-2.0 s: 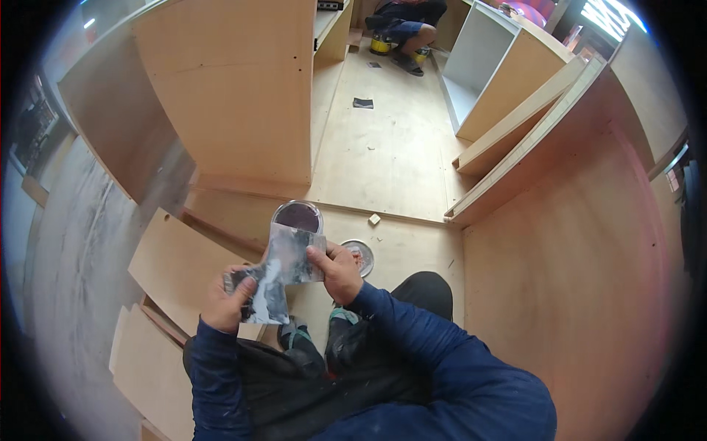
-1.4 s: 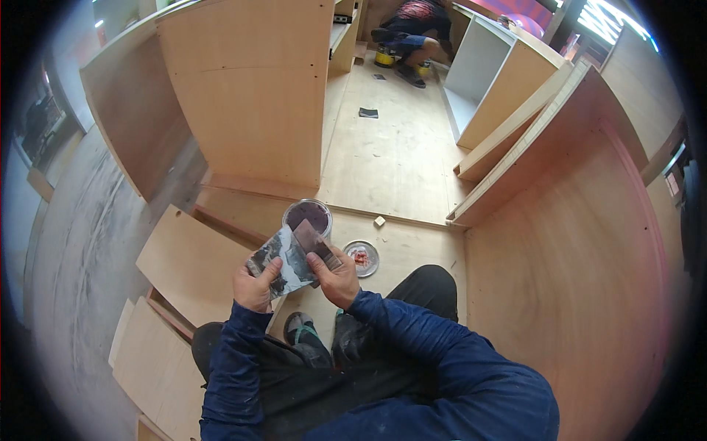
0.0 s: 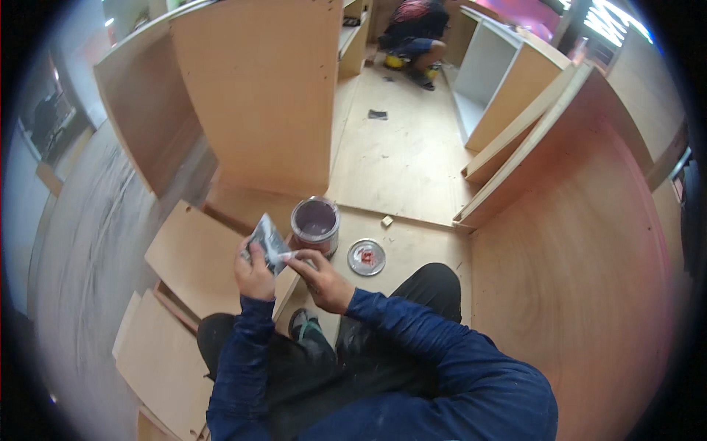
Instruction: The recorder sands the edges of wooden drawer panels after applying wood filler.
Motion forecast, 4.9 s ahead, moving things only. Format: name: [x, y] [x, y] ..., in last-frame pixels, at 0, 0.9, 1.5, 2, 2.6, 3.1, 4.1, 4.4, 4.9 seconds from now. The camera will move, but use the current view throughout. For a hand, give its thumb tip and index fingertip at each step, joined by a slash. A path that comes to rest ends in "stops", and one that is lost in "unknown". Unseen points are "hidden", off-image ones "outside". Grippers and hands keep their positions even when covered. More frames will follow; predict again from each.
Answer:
large metal scraper with mottled stains: [266, 244] [280, 262] [267, 246] [270, 259] [272, 253] [253, 243] [245, 250] [261, 244] [260, 251]
smaller smooth metal scraper: [292, 257] [304, 264] [312, 268] [322, 246] [313, 270] [320, 243] [317, 245] [304, 252] [316, 244]
left hand: [253, 238]/[258, 231] [270, 247]/[269, 249] [271, 247]/[262, 236] [268, 255]/[261, 244] [275, 253]/[266, 238] [251, 240]/[243, 229] [240, 240]/[233, 234] [251, 239]/[242, 233] [255, 246]/[244, 234]
right hand: [304, 275]/[285, 257] [303, 276]/[294, 252] [314, 259]/[310, 250] [325, 239]/[325, 232] [311, 253]/[301, 256] [325, 246]/[332, 235] [327, 246]/[333, 232] [319, 256]/[324, 240] [328, 247]/[334, 229]

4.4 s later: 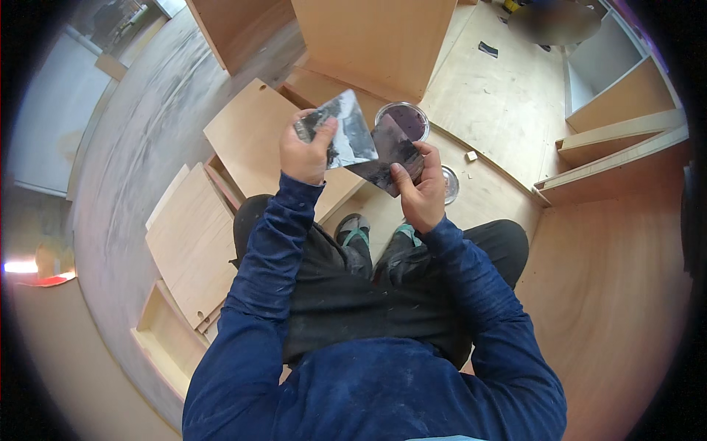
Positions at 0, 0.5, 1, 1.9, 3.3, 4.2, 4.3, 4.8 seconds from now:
large metal scraper with mottled stains: [340, 131] [337, 139] [357, 140] [326, 126] [314, 123] [279, 115] [267, 121] [178, 204]
smaller smooth metal scraper: [386, 154] [400, 150] [407, 143] [403, 158] [388, 165] [484, 147] [530, 158] [464, 206]
left hand: [330, 123]/[321, 115] [333, 130]/[323, 116] [362, 156]/[349, 114] [333, 128]/[327, 121] [310, 124]/[311, 113] [255, 111]/[258, 102] [243, 118]/[244, 107] [159, 214]/[159, 202]
right hand: [401, 163]/[411, 147] [413, 158]/[426, 140] [406, 158]/[418, 143] [409, 163]/[418, 147] [400, 163]/[388, 145] [508, 159]/[483, 135] [566, 171]/[539, 141] [462, 204]/[465, 196]

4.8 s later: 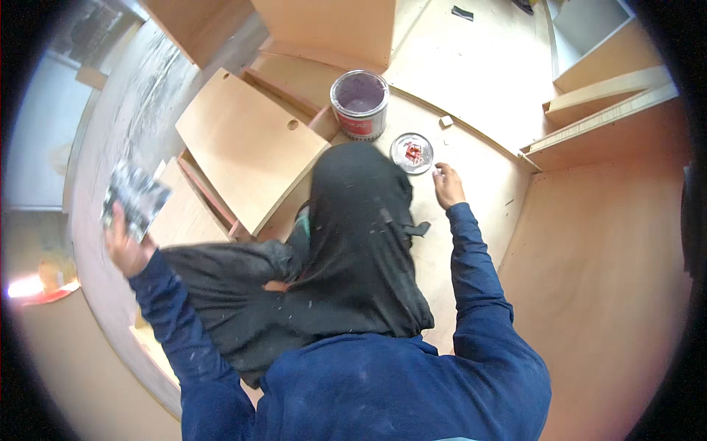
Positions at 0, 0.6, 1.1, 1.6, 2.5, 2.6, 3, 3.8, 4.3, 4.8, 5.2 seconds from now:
large metal scraper with mottled stains: [136, 200] [138, 238] [146, 233] [179, 185] [211, 129] [203, 130] [178, 129] [189, 135] [174, 148] [185, 144] [188, 142]
smaller smooth metal scraper: [437, 174] [351, 87] [356, 78] [363, 66] [240, 114] [238, 113] [285, 100] [422, 52] [439, 174] [426, 162] [428, 158]
left hand: [120, 211]/[121, 200] [121, 246]/[118, 233] [130, 242]/[129, 230] [160, 186]/[167, 171] [191, 133]/[200, 116] [182, 133]/[189, 117] [153, 132]/[161, 114] [166, 139]/[177, 124] [153, 150]/[161, 140] [165, 143]/[174, 134] [166, 141]/[175, 134]
right hand: [435, 172]/[438, 164] [356, 90]/[358, 86] [362, 107]/[362, 104] [367, 71]/[363, 62] [270, 147]/[224, 123] [269, 144]/[221, 126] [290, 123]/[272, 92] [447, 50]/[423, 38] [437, 176]/[437, 167] [428, 170]/[423, 160] [433, 164]/[427, 159]

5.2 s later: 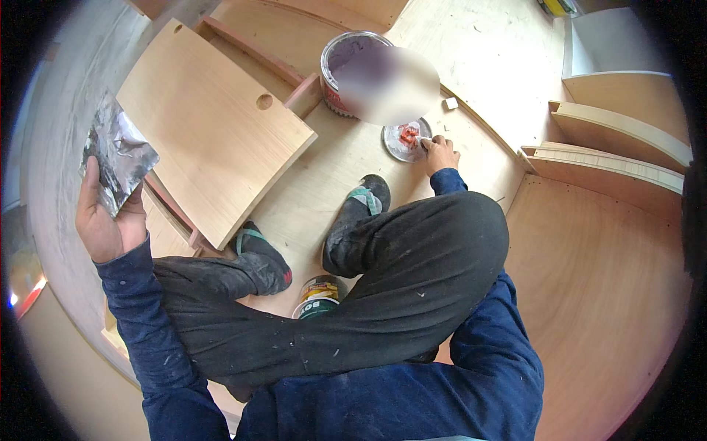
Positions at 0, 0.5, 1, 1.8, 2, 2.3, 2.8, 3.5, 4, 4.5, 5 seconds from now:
large metal scraper with mottled stains: [118, 153] [114, 160] [115, 161] [152, 141] [137, 148] [117, 163] [122, 177] [97, 183] [107, 186] [98, 187] [95, 203]
smaller smooth metal scraper: [425, 143] [416, 151] [415, 152] [448, 85] [214, 164] [190, 171] [167, 197] [201, 172] [166, 180] [164, 181] [175, 164]
left hand: [87, 164]/[99, 145] [86, 167]/[97, 149] [85, 169]/[99, 149] [112, 152]/[136, 116] [106, 152]/[119, 120] [90, 162]/[100, 146] [93, 167]/[100, 155] [75, 180]/[79, 166] [81, 181]/[84, 165] [77, 187]/[80, 170] [76, 208]/[78, 190]
right hand: [430, 152]/[423, 144] [422, 158]/[415, 148] [420, 159]/[414, 149] [454, 110]/[425, 46] [304, 202]/[174, 182] [263, 205]/[160, 210] [240, 218]/[149, 230] [258, 187]/[164, 175] [230, 200]/[145, 205] [243, 218]/[140, 221] [248, 195]/[141, 188]

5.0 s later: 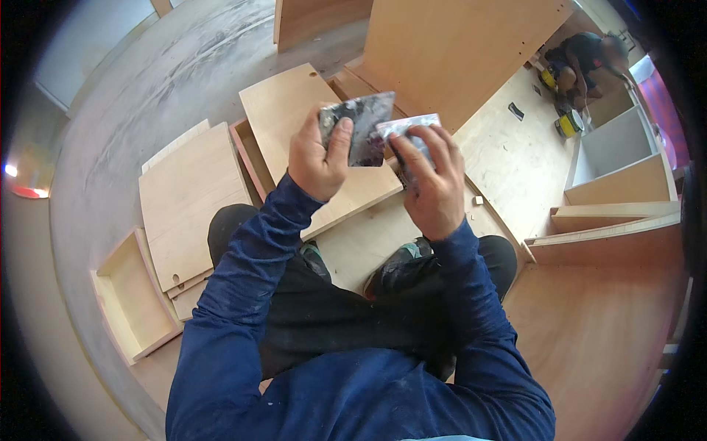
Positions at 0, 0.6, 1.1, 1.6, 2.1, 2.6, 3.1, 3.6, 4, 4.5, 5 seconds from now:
large metal scraper with mottled stains: [356, 128] [339, 118] [346, 125] [340, 114] [345, 125] [366, 140] [375, 146] [361, 140] [360, 135] [359, 134] [352, 124]
smaller smooth metal scraper: [410, 143] [408, 147] [405, 155] [366, 179] [399, 143] [410, 165] [411, 164] [415, 163] [429, 157] [419, 166] [388, 182]
left hand: [340, 119]/[340, 114] [322, 111]/[326, 102] [326, 111]/[333, 102] [323, 110]/[323, 104] [328, 113]/[336, 102] [351, 128]/[356, 121] [367, 139]/[363, 132] [342, 127]/[347, 121] [341, 123]/[343, 120] [339, 123]/[342, 113] [345, 124]/[339, 113]
right hand: [421, 175]/[400, 140] [417, 174]/[403, 145] [416, 178]/[399, 151] [388, 195]/[363, 177] [414, 172]/[394, 139] [422, 189]/[411, 162] [426, 194]/[405, 165] [416, 178]/[418, 149] [416, 177]/[410, 156] [422, 183]/[414, 156] [414, 192]/[396, 170]

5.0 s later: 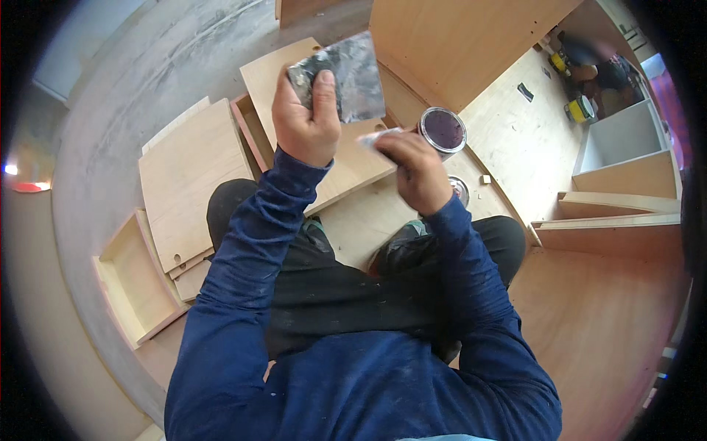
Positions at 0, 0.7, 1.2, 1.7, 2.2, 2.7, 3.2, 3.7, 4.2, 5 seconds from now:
large metal scraper with mottled stains: [338, 79] [352, 99] [332, 78] [349, 95] [347, 100] [331, 106] [332, 107] [303, 82] [309, 92] [360, 44]
smaller smooth metal scraper: [381, 144] [429, 131] [385, 144] [403, 137] [391, 118] [410, 91] [381, 132] [355, 223] [343, 196] [397, 166]
left hand: [329, 79]/[325, 70] [336, 87]/[340, 78] [320, 81]/[316, 75] [329, 88]/[335, 76] [337, 110]/[324, 95] [313, 93]/[324, 84] [316, 101]/[309, 89] [282, 79]/[281, 64] [293, 87]/[289, 71] [342, 37]/[350, 30]
right hand: [410, 155]/[388, 131] [424, 143]/[416, 110] [404, 162]/[381, 136] [413, 153]/[398, 123] [393, 159]/[383, 137] [405, 120]/[412, 94] [378, 139]/[376, 126] [351, 212]/[346, 213] [345, 185]/[337, 170] [390, 173]/[397, 166]

